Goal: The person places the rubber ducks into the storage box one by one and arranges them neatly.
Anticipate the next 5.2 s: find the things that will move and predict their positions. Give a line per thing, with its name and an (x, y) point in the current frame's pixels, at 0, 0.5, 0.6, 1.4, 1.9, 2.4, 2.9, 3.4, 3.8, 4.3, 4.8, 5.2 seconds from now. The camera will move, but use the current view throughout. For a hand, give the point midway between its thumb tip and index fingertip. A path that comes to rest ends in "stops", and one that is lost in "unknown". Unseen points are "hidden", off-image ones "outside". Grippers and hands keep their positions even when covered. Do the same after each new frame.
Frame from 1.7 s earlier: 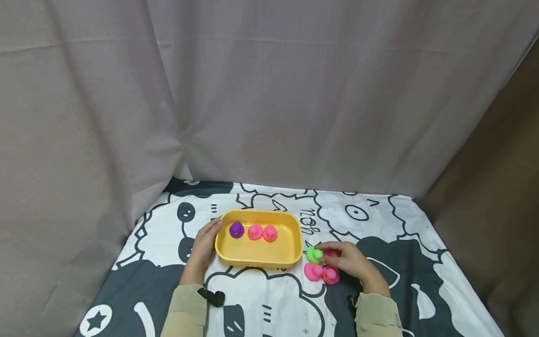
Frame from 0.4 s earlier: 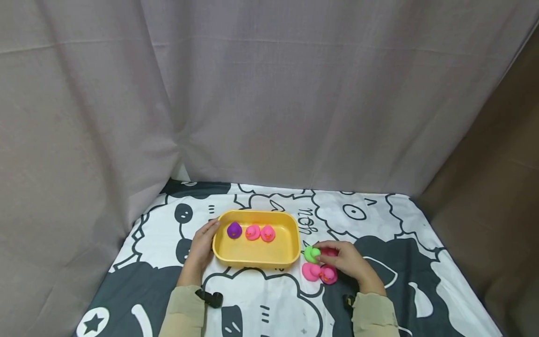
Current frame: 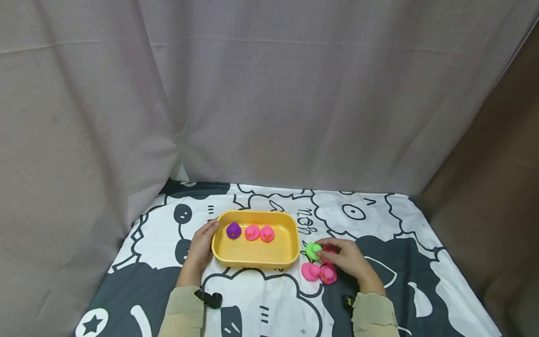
green rubber duck: (312, 251) (314, 249) (314, 249) (308, 237) (292, 226) (283, 228) (282, 231) (280, 232) stops
pink rubber duck: (328, 273) (328, 273) (328, 273) (328, 273) (328, 273) (323, 265) (320, 262) stops
right hand: (324, 248) (325, 246) (325, 246) (319, 234) (303, 223) (293, 226) (289, 229) (288, 232) (287, 232) (288, 229) stops

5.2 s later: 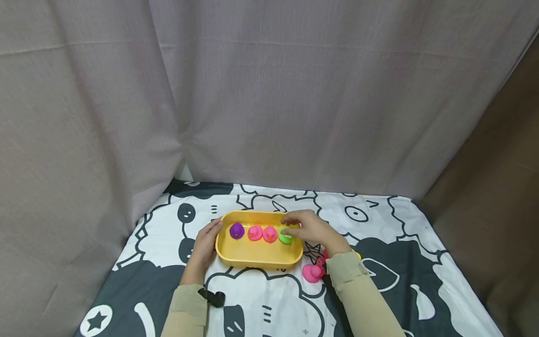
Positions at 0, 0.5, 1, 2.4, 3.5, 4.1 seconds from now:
right hand: (290, 227) (299, 230) (313, 247) (320, 273) (318, 268) (319, 262)

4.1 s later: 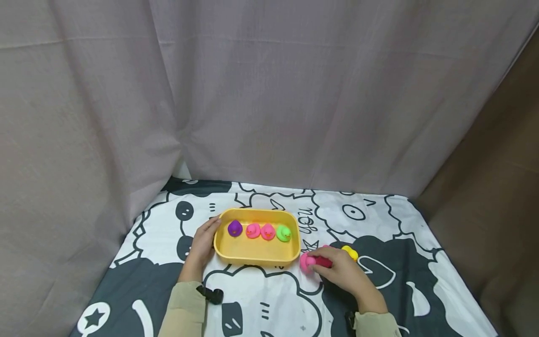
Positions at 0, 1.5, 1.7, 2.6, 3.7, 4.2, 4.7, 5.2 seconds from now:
pink rubber duck: (307, 263) (272, 244) (259, 244) (238, 242) (234, 246) stops
right hand: (317, 260) (280, 241) (267, 241) (245, 236) (240, 242) stops

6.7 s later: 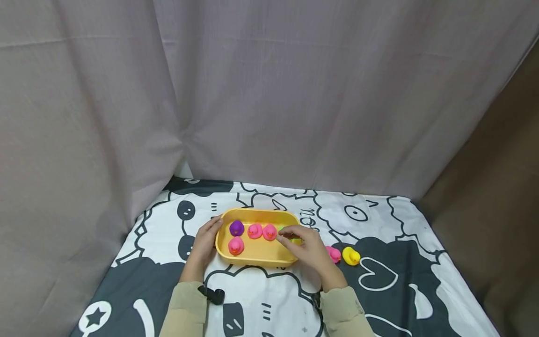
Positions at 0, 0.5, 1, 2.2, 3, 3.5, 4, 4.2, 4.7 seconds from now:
pink rubber duck: (323, 260) (323, 260) (323, 260) (324, 262) (317, 271) (314, 270) (315, 269) (315, 269) (317, 260)
right hand: (287, 236) (315, 237) (329, 246) (333, 262) (326, 265) (319, 264) (320, 263) (321, 263) (325, 254)

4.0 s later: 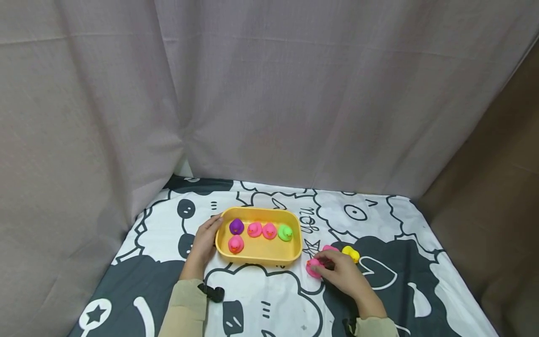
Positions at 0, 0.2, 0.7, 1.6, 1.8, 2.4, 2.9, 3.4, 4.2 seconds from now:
pink rubber duck: (314, 268) (314, 267) (317, 259) (305, 244) (299, 243) (275, 241) (258, 244) (255, 247) (254, 247)
right hand: (320, 262) (320, 262) (324, 253) (312, 240) (307, 239) (283, 236) (265, 238) (262, 242) (261, 241)

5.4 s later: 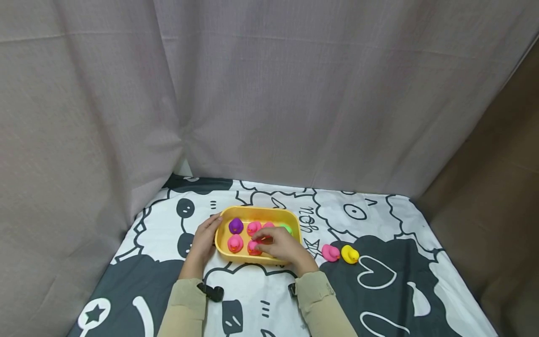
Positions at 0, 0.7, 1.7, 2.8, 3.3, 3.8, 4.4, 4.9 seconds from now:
right hand: (262, 243) (264, 240) (271, 228) (342, 239) (341, 247) stops

